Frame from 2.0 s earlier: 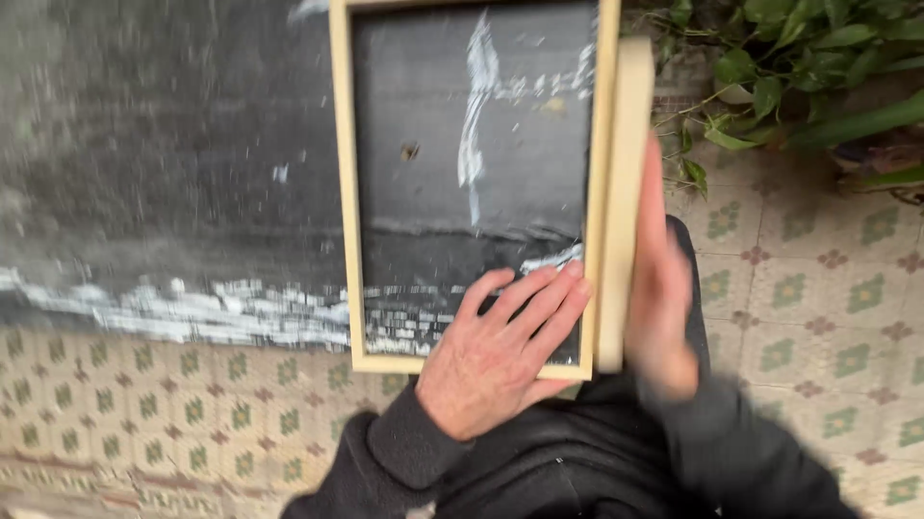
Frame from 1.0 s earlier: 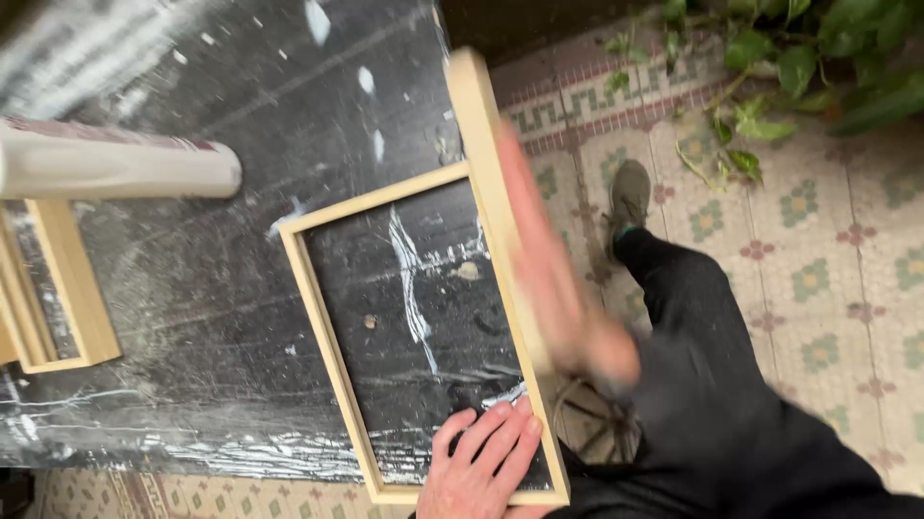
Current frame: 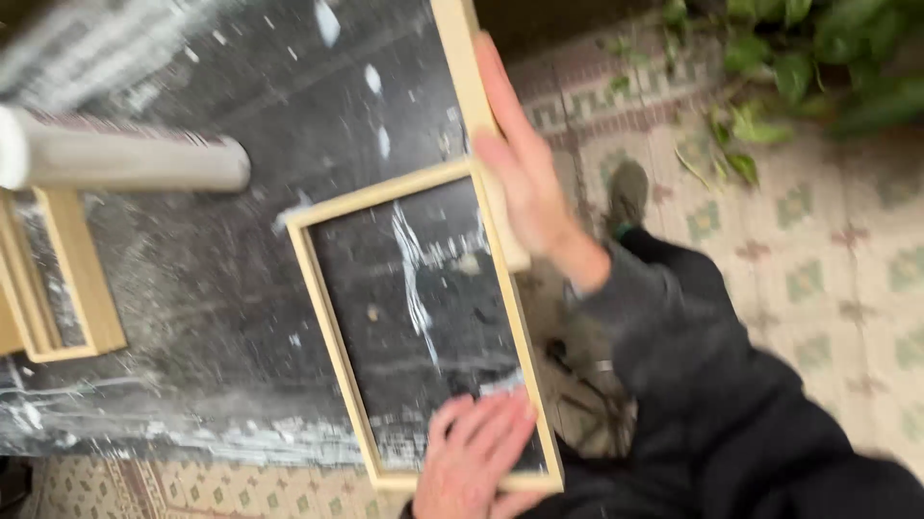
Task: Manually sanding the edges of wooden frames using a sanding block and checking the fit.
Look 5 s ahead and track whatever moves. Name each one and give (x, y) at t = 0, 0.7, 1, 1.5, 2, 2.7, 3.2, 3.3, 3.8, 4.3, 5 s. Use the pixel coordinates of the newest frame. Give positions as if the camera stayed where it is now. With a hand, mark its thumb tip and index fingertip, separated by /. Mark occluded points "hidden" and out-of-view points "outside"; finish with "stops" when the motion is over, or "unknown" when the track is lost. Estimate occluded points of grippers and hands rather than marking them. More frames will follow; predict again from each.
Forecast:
long wooden sanding block: (476, 108) (521, 333) (514, 215) (533, 295) (538, 347) (525, 242) (510, 255) (521, 307) (533, 334) (549, 422) (526, 273)
left hand: (546, 488)/(523, 405) (536, 491)/(527, 400) (532, 499)/(525, 403) (533, 499)/(523, 401) (534, 495)/(523, 397) (532, 474)/(520, 383) (535, 460)/(512, 371) (538, 460)/(512, 372) (542, 468)/(517, 379) (533, 456)/(508, 371) (542, 464)/(517, 380)
right hand: (483, 152)/(493, 70) (546, 357)/(542, 250) (526, 239)/(536, 150) (513, 303)/(555, 210) (524, 347)/(563, 258) (532, 231)/(530, 204) (511, 269)/(506, 222) (532, 356)/(533, 281) (540, 371)/(549, 299) (545, 432)/(548, 354) (509, 255)/(514, 200)

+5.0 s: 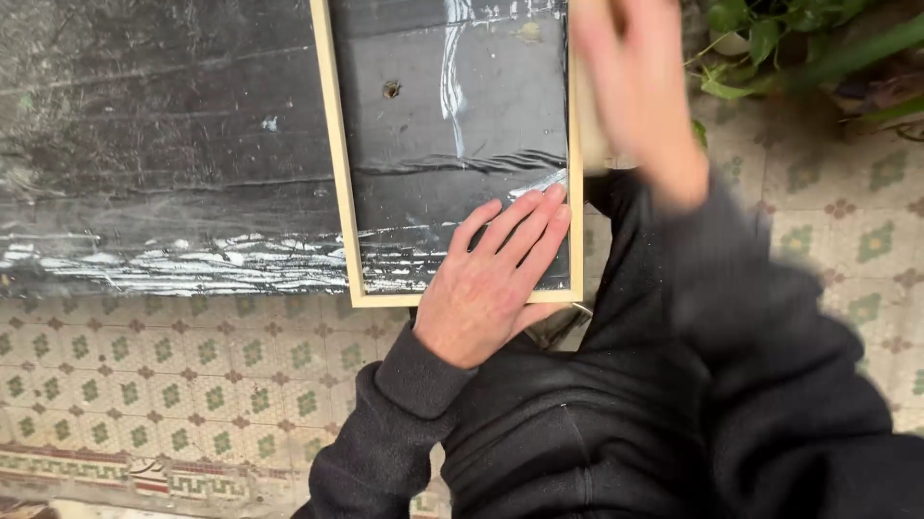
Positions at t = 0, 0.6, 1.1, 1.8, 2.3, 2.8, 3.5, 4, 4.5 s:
long wooden sanding block: (592, 87) (608, 31) (610, 34) (587, 176) (608, 108) (570, 105) (648, 143) (689, 163) (686, 242)
left hand: (560, 316)/(560, 208) (563, 313)/(561, 207) (568, 313)/(568, 201) (565, 307)/(562, 203) (565, 311)/(561, 200) (565, 316)/(557, 210) (563, 314)/(560, 209) (562, 323)/(563, 213) (578, 310)/(606, 275)
right hand: (584, 57)/outside outside (605, 45)/outside (579, 193)/(601, 107) (604, 128)/(635, 54) (584, 212)/(605, 135) unknown

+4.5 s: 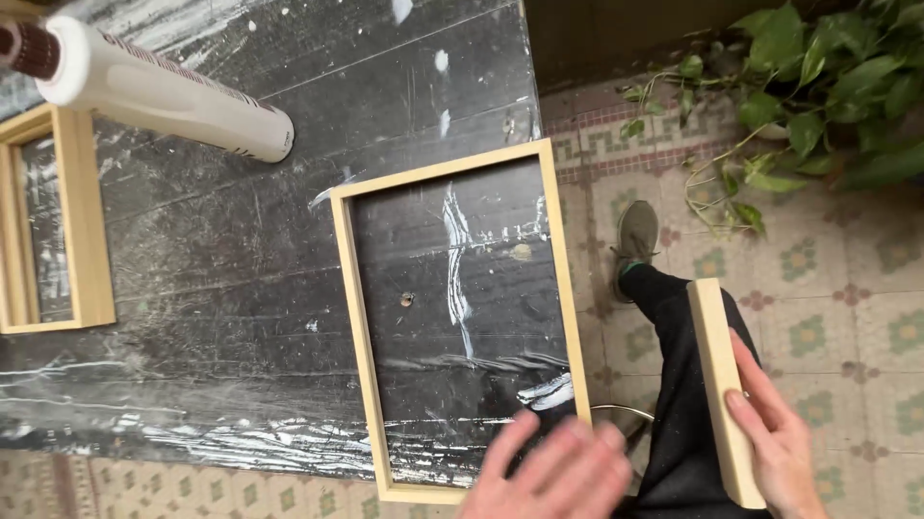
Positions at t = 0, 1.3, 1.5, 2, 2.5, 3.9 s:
thin rectangular wooden frame: (462, 329) (462, 329) (462, 329) (425, 322) (508, 358) (42, 294)
long wooden sanding block: (725, 392) (737, 373) (750, 378) (758, 395) (804, 472) (622, 369)
left hand: (591, 503)/(617, 466) (541, 510)/(549, 426) outside (614, 438)/(539, 409) outside (81, 269)/(71, 274)
right hand: (727, 391)/(734, 342) (746, 395)/(756, 341) (755, 399)/(768, 342) (770, 412)/(780, 345) (818, 486)/(828, 403) (653, 413)/(616, 335)

